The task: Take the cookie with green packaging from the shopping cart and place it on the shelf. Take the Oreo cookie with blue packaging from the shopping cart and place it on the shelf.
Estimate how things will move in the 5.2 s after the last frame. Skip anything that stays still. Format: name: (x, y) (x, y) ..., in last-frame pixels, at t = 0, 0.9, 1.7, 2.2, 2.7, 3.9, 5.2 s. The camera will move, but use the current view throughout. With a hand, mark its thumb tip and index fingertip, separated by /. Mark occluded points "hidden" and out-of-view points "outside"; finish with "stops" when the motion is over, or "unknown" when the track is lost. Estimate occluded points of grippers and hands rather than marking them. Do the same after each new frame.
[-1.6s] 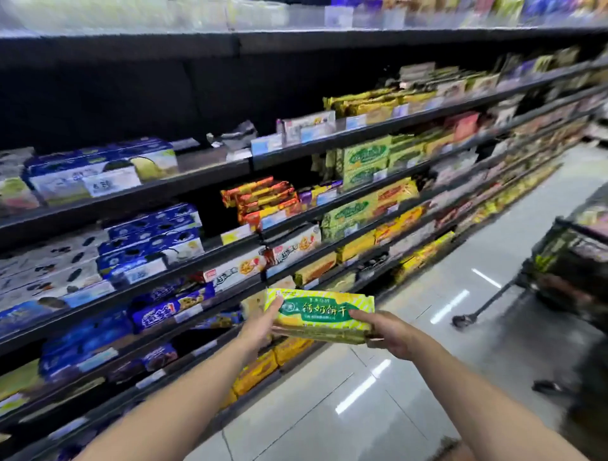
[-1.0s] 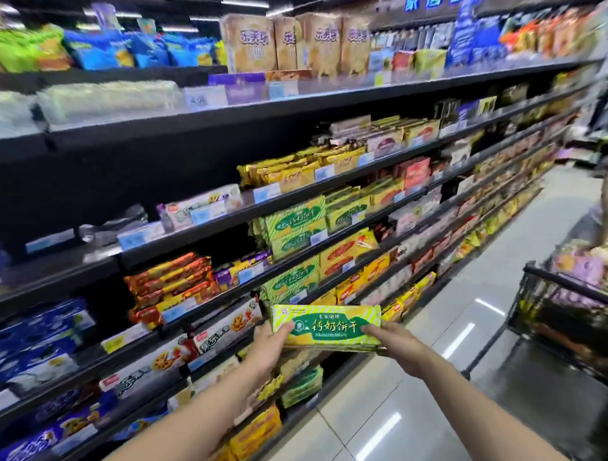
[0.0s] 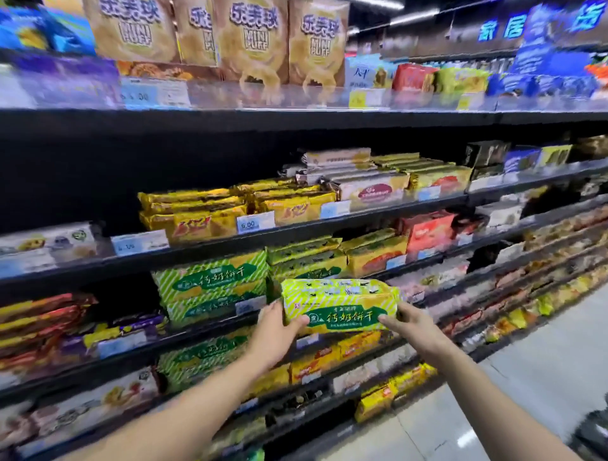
green and yellow biscuit packs: (340, 305) (340, 257) (312, 251) (313, 252) (313, 252) hidden hidden
left hand: (306, 316)/(299, 310) (318, 273)/(294, 260) (297, 275)/(291, 261) (317, 284)/(304, 267) (302, 342)/(286, 331) unknown
right hand: (380, 318)/(380, 314) (369, 258)/(366, 247) (337, 250)/(342, 235) (349, 257)/(357, 253) (327, 322)/(320, 303) outside unknown

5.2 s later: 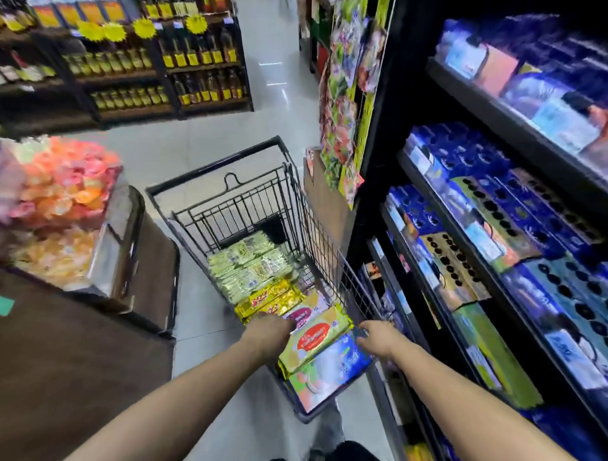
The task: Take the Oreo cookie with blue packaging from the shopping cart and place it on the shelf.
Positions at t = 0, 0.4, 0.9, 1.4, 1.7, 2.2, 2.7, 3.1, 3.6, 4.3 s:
blue Oreo box with pink and green end: (329, 371) (329, 371) (329, 371) (329, 371) (326, 371) (329, 366) (371, 362) (377, 348) (376, 423) (384, 416)
left hand: (280, 331)/(286, 325) (303, 333)/(312, 325) (300, 346)/(313, 329) (289, 350)/(301, 333) (303, 365)/(317, 341) (314, 353)/(321, 339) (372, 347)/(383, 324) (353, 325)/(354, 318) (338, 392)/(346, 386) (311, 406)/(330, 387)
right hand: (359, 340)/(360, 331) (351, 349)/(358, 342) (338, 353)/(353, 340) (330, 326)/(351, 321) (331, 364)/(355, 354) (347, 365)/(355, 348) (385, 353)/(393, 326) (386, 388)/(395, 384) outside (382, 453)/(393, 448)

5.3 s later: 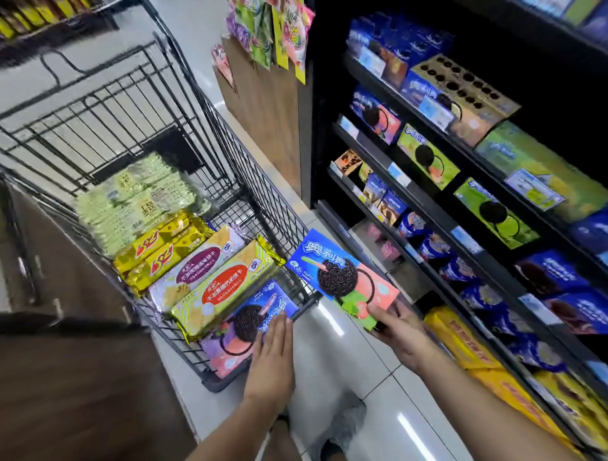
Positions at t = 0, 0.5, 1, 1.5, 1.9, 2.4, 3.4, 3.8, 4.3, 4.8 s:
blue Oreo box with pink and green end: (342, 278) (348, 247) (391, 189) (432, 176) (423, 165) (419, 161) stops
blue Oreo box with pink and purple end: (249, 328) (249, 328) (249, 328) (249, 328) (249, 328) (249, 328) (249, 328) (229, 333) (246, 297) (364, 227)
black wire shopping cart: (166, 219) (167, 215) (199, 216) stops
left hand: (279, 368)/(282, 327) (301, 263)/(297, 239) (369, 209)/(376, 187) (400, 216)/(415, 194) (389, 210)/(400, 190) (383, 209)/(394, 189) (213, 333)/(213, 325) (193, 331)/(206, 314) (252, 276)/(252, 243) (346, 213)/(347, 210)
right hand: (368, 309)/(373, 297) (368, 279)/(380, 268) (397, 222)/(418, 212) (435, 203)/(458, 198) (437, 188)/(455, 183) (436, 188)/(444, 188) (256, 303)/(265, 294) (245, 320)/(246, 308) (262, 268)/(260, 248) (396, 243)/(390, 248)

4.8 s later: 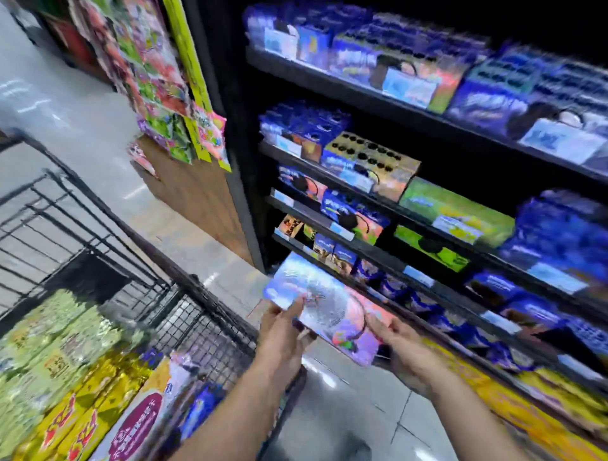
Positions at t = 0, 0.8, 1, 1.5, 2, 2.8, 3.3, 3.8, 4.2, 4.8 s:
blue Oreo box with pink and purple end: (328, 308) (334, 262) (329, 235) (324, 205) (303, 188) (294, 188) stops
left hand: (306, 301)/(307, 295) (309, 257)/(309, 253) (284, 236)/(290, 223) (285, 214)/(290, 191) (278, 216)/(282, 192) (293, 225)/(299, 204) (324, 243)/(332, 222) (326, 251)/(331, 231) (323, 263)/(329, 242) (235, 357)/(241, 340)
right hand: (364, 320)/(359, 320) (351, 283)/(361, 269) (336, 257)/(351, 241) (329, 231)/(342, 214) (313, 202)/(331, 185) (312, 207)/(313, 201) (365, 233)/(387, 216) (375, 233)/(388, 220) (374, 244)/(388, 233) (260, 335)/(259, 330)

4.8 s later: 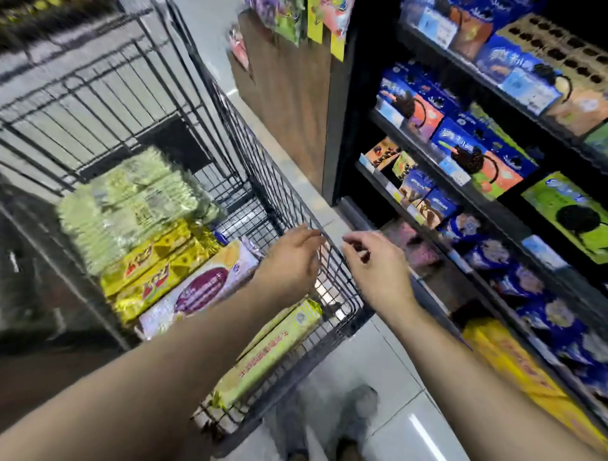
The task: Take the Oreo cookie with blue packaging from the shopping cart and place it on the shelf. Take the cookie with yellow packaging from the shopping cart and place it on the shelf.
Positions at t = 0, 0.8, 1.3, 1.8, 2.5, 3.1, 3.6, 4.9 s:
yellow biscuit packs with red oval: (269, 352) (258, 327) (262, 328) (421, 306) hidden hidden hidden hidden
left hand: (311, 259)/(317, 246) (264, 370)/(249, 314) (261, 358)/(250, 321) (367, 341)/(366, 315) unknown
right hand: (345, 246)/(344, 241) (306, 332)/(276, 290) (283, 289)/(326, 258) (498, 188)/(503, 166) unknown

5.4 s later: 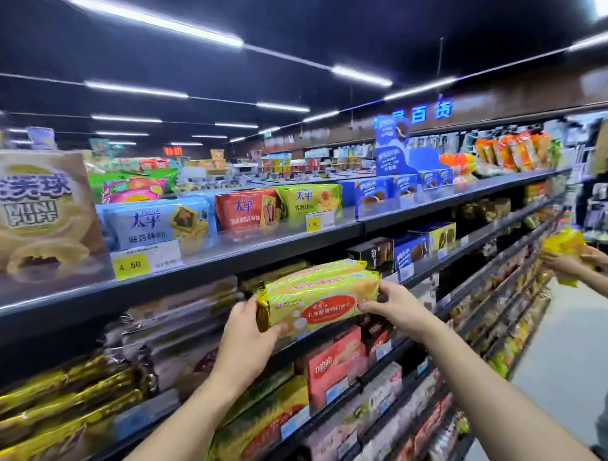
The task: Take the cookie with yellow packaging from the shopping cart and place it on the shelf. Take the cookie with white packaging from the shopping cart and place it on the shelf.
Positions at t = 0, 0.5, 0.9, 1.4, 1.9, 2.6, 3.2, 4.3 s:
yellow biscuit packs with red oval: (321, 301) (321, 279) (323, 278) (322, 277) (322, 277) hidden hidden hidden
left hand: (284, 324)/(273, 303) (294, 300)/(284, 310) (293, 299)/(282, 302) (287, 316)/(265, 306) outside unknown
right hand: (360, 309)/(358, 296) (346, 279)/(348, 275) (350, 276)/(365, 273) (340, 296)/(357, 306) outside unknown

